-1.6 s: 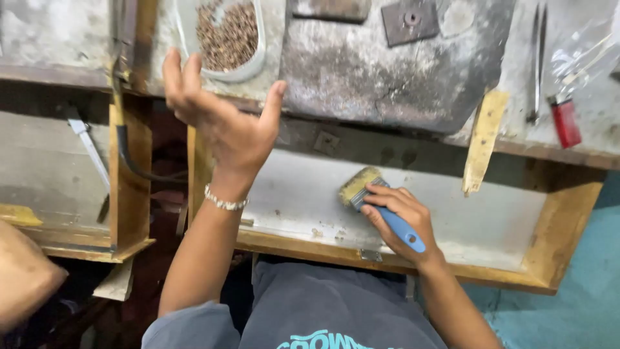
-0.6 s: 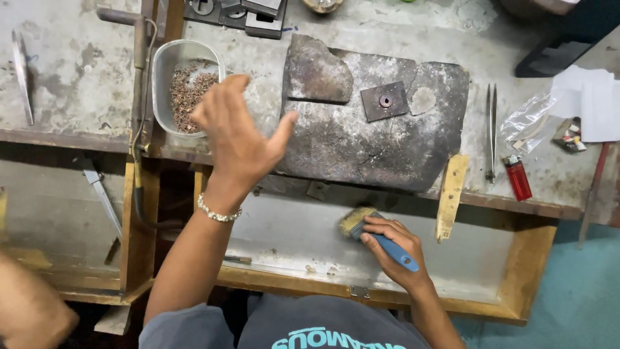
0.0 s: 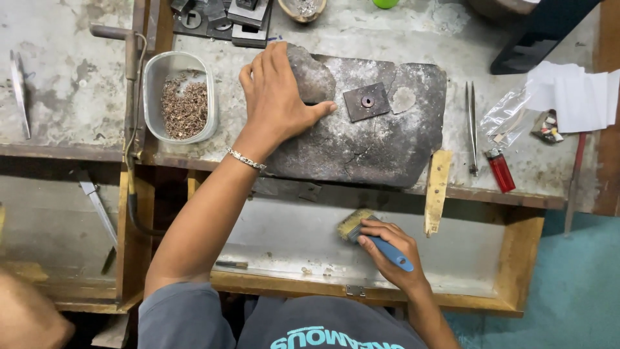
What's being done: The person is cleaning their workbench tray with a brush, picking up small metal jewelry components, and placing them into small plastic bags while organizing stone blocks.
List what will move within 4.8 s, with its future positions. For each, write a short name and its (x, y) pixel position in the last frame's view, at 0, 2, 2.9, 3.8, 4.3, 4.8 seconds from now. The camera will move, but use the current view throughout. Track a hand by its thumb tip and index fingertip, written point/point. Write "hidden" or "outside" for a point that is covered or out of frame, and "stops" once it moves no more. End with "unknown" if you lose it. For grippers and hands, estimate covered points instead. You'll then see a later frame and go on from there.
blue-handled paintbrush: (373, 238) (396, 238) (417, 260) (447, 250) (464, 179) (443, 171)
small stone block fragment: (310, 78) hidden (308, 4) hidden hidden hidden
dark metal plate with hole: (366, 102) (366, 102) (367, 101) (325, 79) stops
large broken stone slab piece: (327, 131) (327, 131) (327, 131) (327, 131) (327, 131) (324, 116)
right hand: (359, 241)/(360, 231) (381, 233)/(379, 229) (400, 253)/(402, 242) (443, 233)/(432, 233) (453, 153)/(459, 136) (429, 146)/(440, 134)

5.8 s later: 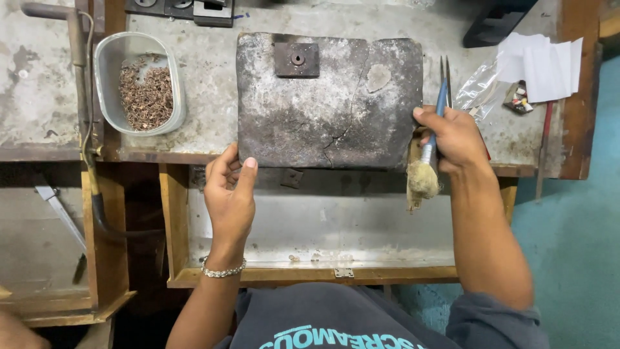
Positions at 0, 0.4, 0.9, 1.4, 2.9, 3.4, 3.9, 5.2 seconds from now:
blue-handled paintbrush: (431, 143) (430, 138) (487, 149) (510, 170) (526, 198) (519, 195) (519, 197) (486, 180)
narrow stone slab piece with pale spot: (385, 103) (386, 105) (436, 105) (463, 126) (481, 154) (476, 149) (476, 152) (442, 140)
left hand: (254, 164)/(235, 147) (257, 184)/(235, 167) (253, 183)/(251, 181) (224, 157)/(252, 170) (386, 177)/(403, 156) (389, 165)/(402, 162) (377, 155)/(404, 158) (336, 170)/(256, 145)
right hand: (416, 112)/(418, 113) (411, 104)/(419, 119) (471, 109)/(472, 122) (497, 130)/(502, 146) (518, 161)/(520, 173) (513, 156)/(515, 171) (511, 160)/(513, 172) (475, 146)/(477, 154)

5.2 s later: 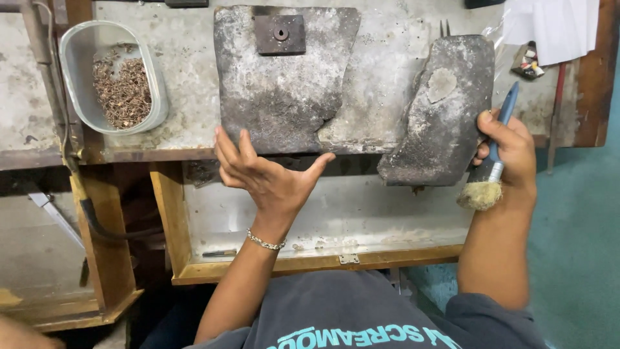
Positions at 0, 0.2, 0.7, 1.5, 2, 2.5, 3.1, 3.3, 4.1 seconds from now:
blue-handled paintbrush: (495, 152) (494, 152) (495, 157) (497, 165) (496, 165) (495, 166) (496, 168) (494, 166) (501, 145)
large broken stone slab piece: (281, 81) (281, 81) (279, 74) (266, 72) (250, 77) (237, 80) (228, 81) (228, 82) (248, 83)
narrow stone slab piece with pale spot: (446, 111) (444, 112) (447, 115) (450, 124) (450, 123) (449, 125) (451, 126) (450, 124) (456, 101)
left hand: (333, 153)/(244, 132) (328, 148)/(249, 137) (328, 137)/(233, 139) (310, 136)/(228, 133) (295, 144)/(214, 142) (285, 146)/(204, 151) (275, 144)/(201, 151) (277, 147)/(200, 148) (292, 149)/(234, 151)
right hand: (482, 115)/(484, 124) (480, 117)/(481, 124) (483, 118)/(487, 129) (485, 128)/(489, 138) (484, 128)/(489, 136) (484, 130)/(489, 136) (486, 134)/(492, 138) (483, 131)/(489, 137) (490, 109)/(493, 116)

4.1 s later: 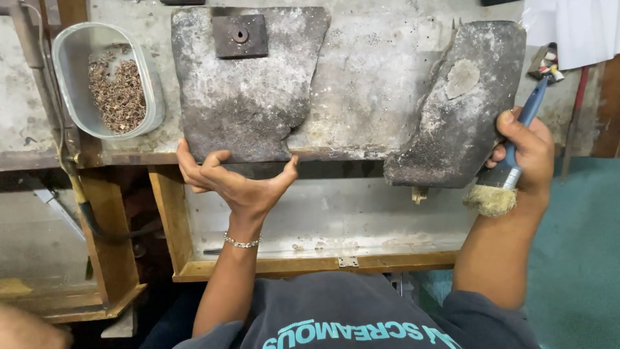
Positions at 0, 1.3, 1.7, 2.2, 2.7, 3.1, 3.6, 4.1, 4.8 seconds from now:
blue-handled paintbrush: (512, 155) (478, 137) (454, 132) (451, 139) (451, 132) (449, 119) (447, 116) (442, 115) (501, 108)
large broken stone slab piece: (245, 85) (297, 84) (298, 81) (299, 83) (297, 84) (294, 83) (291, 81) (283, 79) (284, 80)
narrow stone slab piece with pale spot: (465, 106) (421, 94) (401, 88) (401, 90) (400, 89) (395, 83) (393, 77) (386, 80) (386, 86)
left hand: (291, 154)/(230, 157) (337, 159)/(254, 158) (334, 167)/(258, 146) (334, 163)/(257, 147) (340, 159)/(263, 146) (342, 158)/(260, 144) (286, 148)/(236, 136) (230, 121)/(214, 110) (222, 121)/(216, 104)
right hand: (501, 116)/(504, 124) (462, 98)/(469, 104) (438, 92)/(449, 99) (425, 108)/(443, 102) (430, 95)/(440, 101) (429, 86)/(439, 95) (427, 81)/(437, 93) (416, 84)/(422, 86) (496, 71)/(481, 91)

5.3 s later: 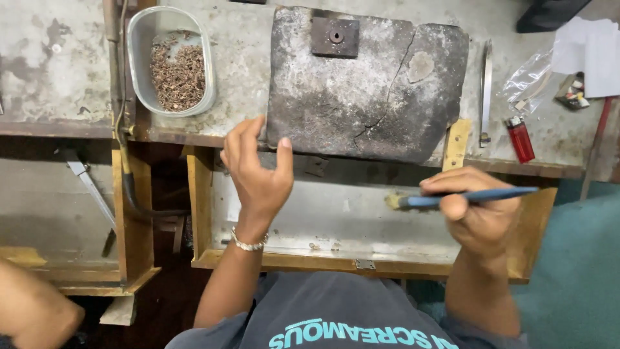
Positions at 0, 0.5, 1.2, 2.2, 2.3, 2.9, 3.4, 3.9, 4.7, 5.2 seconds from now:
blue-handled paintbrush: (450, 199) (348, 224) (358, 207) (354, 226) (351, 243) (348, 238) (358, 251) (370, 231) (369, 249) (372, 246)
small square metal scoop: (316, 167) (316, 167) (316, 167) (311, 181) (300, 183) (275, 195) (278, 193) (293, 195) stops
left hand: (285, 143)/(267, 121) (327, 223)/(327, 213) (305, 191)/(307, 173) (306, 192)/(302, 176) (299, 194)/(293, 175) (277, 205)/(268, 185) (280, 201)/(270, 182) (293, 205)/(287, 187) stops
right hand: (451, 206)/(431, 187) (331, 229)/(321, 214) (353, 191)/(349, 184) (349, 214)/(341, 205) (349, 226)/(339, 217) (337, 243)/(326, 241) (345, 255)/(351, 262) (358, 234)/(354, 234) (359, 257)/(364, 258) (361, 241)/(358, 236)

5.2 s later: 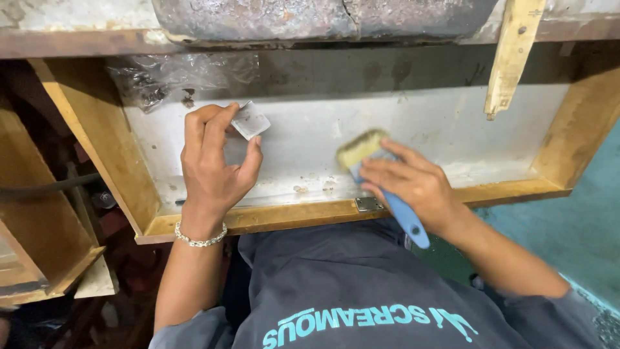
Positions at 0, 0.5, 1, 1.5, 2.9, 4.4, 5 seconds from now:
blue-handled paintbrush: (382, 184) (392, 183) (419, 113) (413, 123) (316, 132) (478, 143) (429, 158)
small square metal scoop: (250, 121) (250, 125) (255, 126) (255, 128) (244, 128) (260, 131) (260, 133)
left hand: (250, 134)/(235, 106) (253, 137)/(236, 110) (259, 139)/(239, 112) (258, 140)/(239, 113) (251, 143)/(229, 115) (262, 145)/(247, 119) (263, 146)/(246, 118)
right hand: (364, 179)/(360, 172) (386, 169)/(384, 156) (438, 104)/(441, 76) (407, 82)/(395, 94) (291, 127)/(275, 116) (495, 120)/(490, 96) (440, 135)/(433, 115)

